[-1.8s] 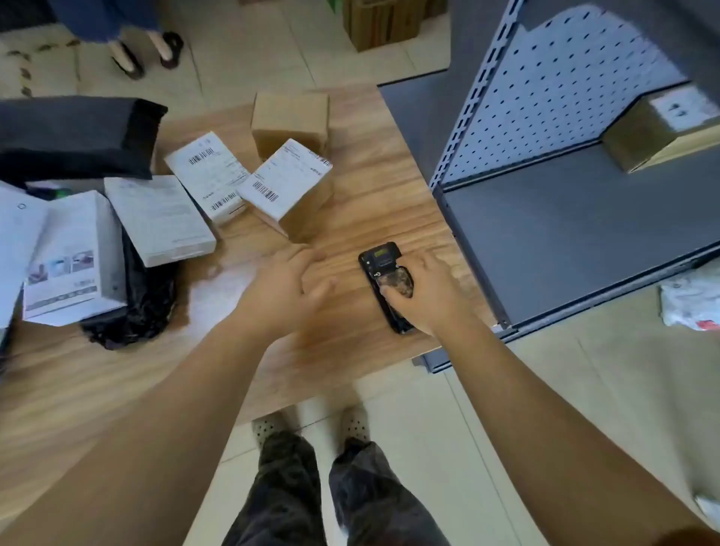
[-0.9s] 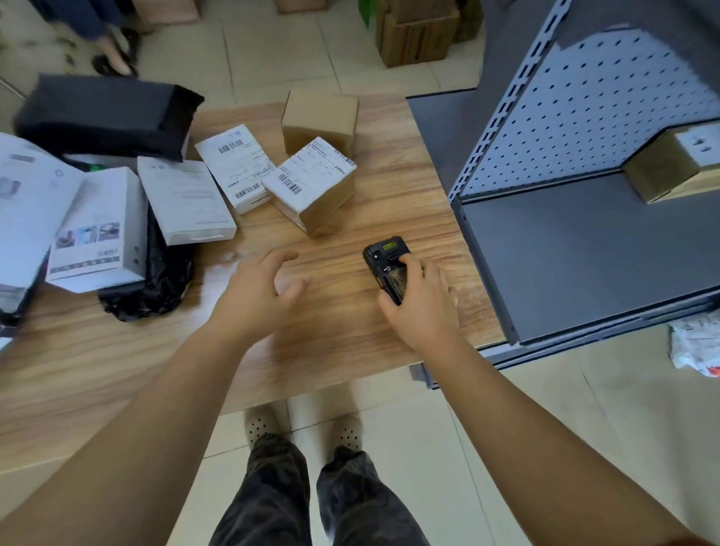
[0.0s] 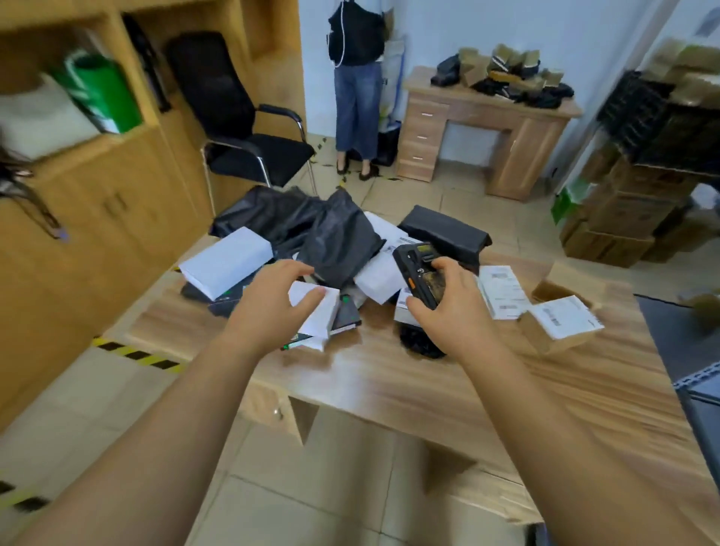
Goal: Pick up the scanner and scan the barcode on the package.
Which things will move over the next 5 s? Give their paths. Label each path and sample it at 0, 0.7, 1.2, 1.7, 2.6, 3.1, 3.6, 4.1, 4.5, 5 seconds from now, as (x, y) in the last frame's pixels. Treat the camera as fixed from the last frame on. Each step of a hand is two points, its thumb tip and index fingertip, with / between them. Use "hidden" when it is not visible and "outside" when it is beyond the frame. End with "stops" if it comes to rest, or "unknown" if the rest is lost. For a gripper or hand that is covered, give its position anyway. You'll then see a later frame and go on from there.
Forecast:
black handheld barcode scanner: (421, 274) (308, 210) (277, 236) (278, 252) (286, 231) (277, 133) (269, 144) (287, 124) (299, 122) (355, 143)
white box with barcode label: (226, 262) (226, 262) (229, 252) (230, 244) (228, 220) (222, 118) (224, 110) (222, 106) (220, 108) (307, 118)
left hand: (319, 289)/(312, 272) (222, 240)/(214, 224) (222, 285)/(209, 255) (211, 252)/(215, 254) (216, 240)/(208, 225) (220, 151)/(203, 131) (221, 141)/(204, 121) (211, 124)/(198, 115) (218, 126)/(206, 118) (294, 134)/(301, 128)
right hand: (409, 297)/(430, 260) (300, 226)/(314, 199) (269, 250)/(284, 224) (264, 265)/(290, 243) (273, 245)/(294, 220) (263, 153)/(285, 119) (256, 162)/(274, 134) (274, 142)/(294, 110) (286, 139)/(308, 107) (337, 162)/(367, 135)

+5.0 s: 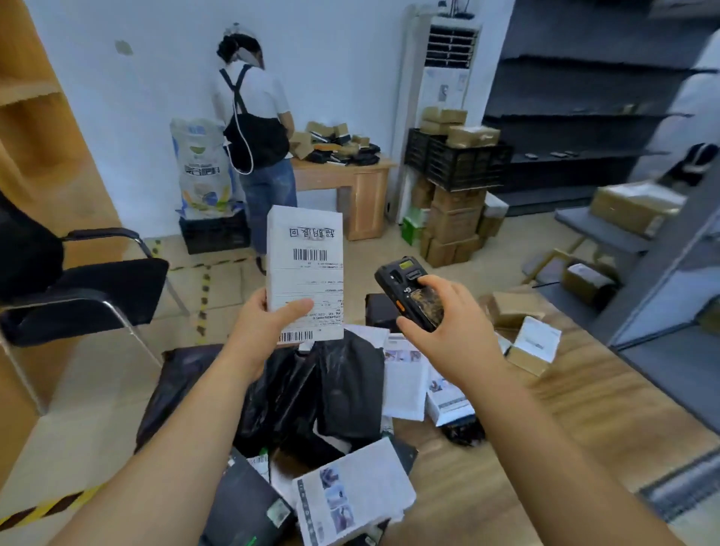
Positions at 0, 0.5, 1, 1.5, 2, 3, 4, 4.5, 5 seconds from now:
black handheld barcode scanner: (411, 293) outside outside outside outside outside outside outside outside
white box with barcode label: (306, 275) (665, 343) outside outside outside outside outside outside outside
left hand: (312, 302)/(299, 287) (647, 372)/(636, 350) outside outside outside outside outside outside outside
right hand: (402, 320)/(418, 279) outside outside outside outside outside outside outside outside

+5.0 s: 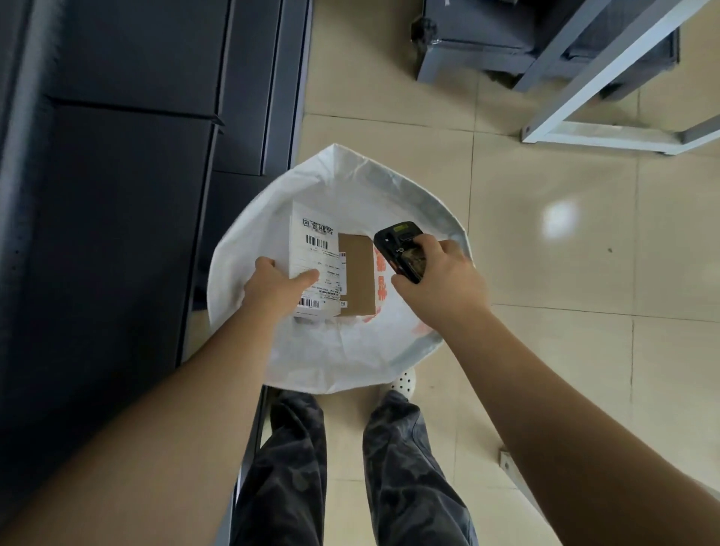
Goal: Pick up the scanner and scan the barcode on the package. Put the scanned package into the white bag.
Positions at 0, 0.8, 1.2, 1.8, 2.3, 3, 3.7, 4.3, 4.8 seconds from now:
black handheld barcode scanner: (403, 251) (400, 255) (396, 251) (384, 250) (382, 268) hidden hidden hidden hidden
white box with barcode label: (315, 260) (323, 274) (317, 278) (308, 288) (308, 288) (308, 288) hidden hidden hidden
left hand: (314, 270)/(276, 263) (326, 288)/(309, 286) (316, 294)/(305, 292) (314, 266)/(302, 257) (296, 325)/(275, 288) unknown
right hand: (398, 271)/(417, 238) (393, 277)/(407, 238) (389, 276)/(401, 238) (379, 268)/(391, 235) (377, 299)/(395, 250) unknown

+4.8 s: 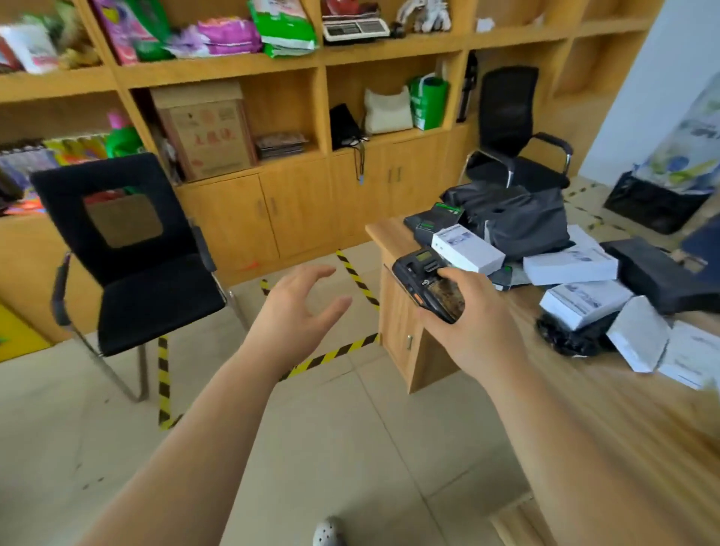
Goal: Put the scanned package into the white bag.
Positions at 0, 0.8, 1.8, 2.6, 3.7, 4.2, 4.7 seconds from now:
black handheld barcode scanner: (430, 285) (522, 190) (501, 172) (507, 177) (509, 148) (537, 103) (527, 104)
black plastic-wrapped package with white label: (467, 197) (467, 197) (467, 197) (478, 166) (476, 113) (496, 38) (490, 16)
left hand: (348, 292)/(336, 264) (457, 173)/(458, 164) (469, 188)/(472, 183) (467, 185)/(470, 186) (472, 146)/(473, 139) (499, 99)/(495, 79) (498, 89)/(492, 66)
right hand: (418, 309)/(440, 270) (507, 198)/(529, 184) (490, 176)/(510, 170) (496, 180)/(516, 175) (497, 151)/(519, 145) (522, 112)/(549, 97) (516, 111)/(534, 102)

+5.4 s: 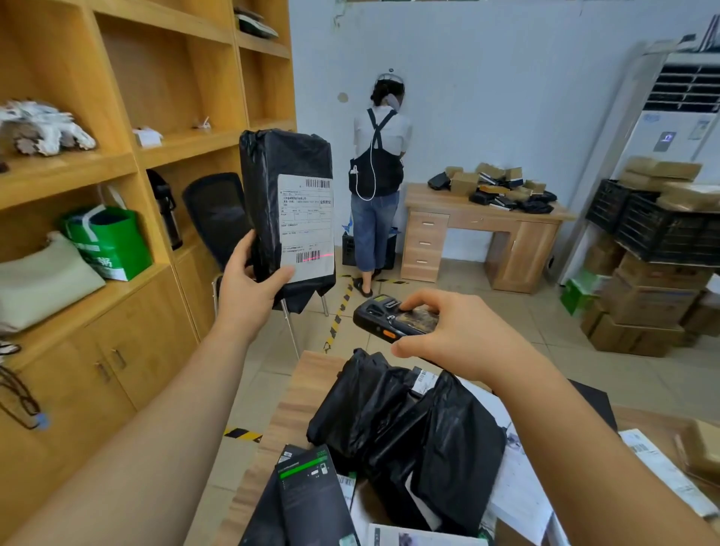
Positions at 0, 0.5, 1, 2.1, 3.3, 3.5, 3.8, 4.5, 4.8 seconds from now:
black handheld barcode scanner: (396, 320) (448, 303) (445, 317) hidden hidden hidden hidden hidden hidden
black plastic-wrapped package with white label: (290, 215) (315, 257) (331, 290) outside hidden hidden hidden hidden hidden
left hand: (290, 267)/(253, 229) (318, 277)/(281, 269) (327, 318)/(301, 302) outside unknown
right hand: (392, 345)/(396, 307) (441, 331)/(448, 290) (435, 341)/(449, 299) unknown

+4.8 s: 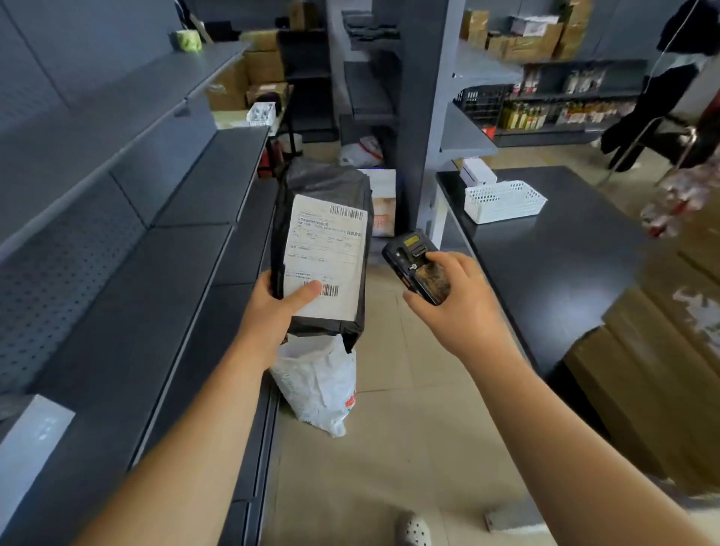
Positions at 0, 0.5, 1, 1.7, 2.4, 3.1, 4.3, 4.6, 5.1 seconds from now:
black handheld barcode scanner: (419, 267) (348, 241) (323, 283) (336, 302) (351, 303) (350, 303) (316, 302) (312, 295) (221, 265)
black plastic-wrapped package with white label: (323, 250) (290, 229) (284, 281) (308, 321) (320, 345) (333, 354) (317, 349) stops
left hand: (318, 283)/(297, 268) (290, 253)/(273, 251) (283, 295)/(273, 294) (312, 321)/(300, 331) (318, 348)/(313, 355) (330, 361)/(326, 364) (279, 315)/(273, 310) (280, 319)/(272, 312) (174, 322)/(141, 308)
right hand: (407, 291)/(427, 253) (344, 256)/(353, 234) (320, 292)/(328, 279) (336, 308)/(341, 297) (349, 311)/(354, 298) (349, 313)/(351, 298) (314, 310)/(319, 296) (313, 306)/(314, 289) (233, 291)/(216, 254)

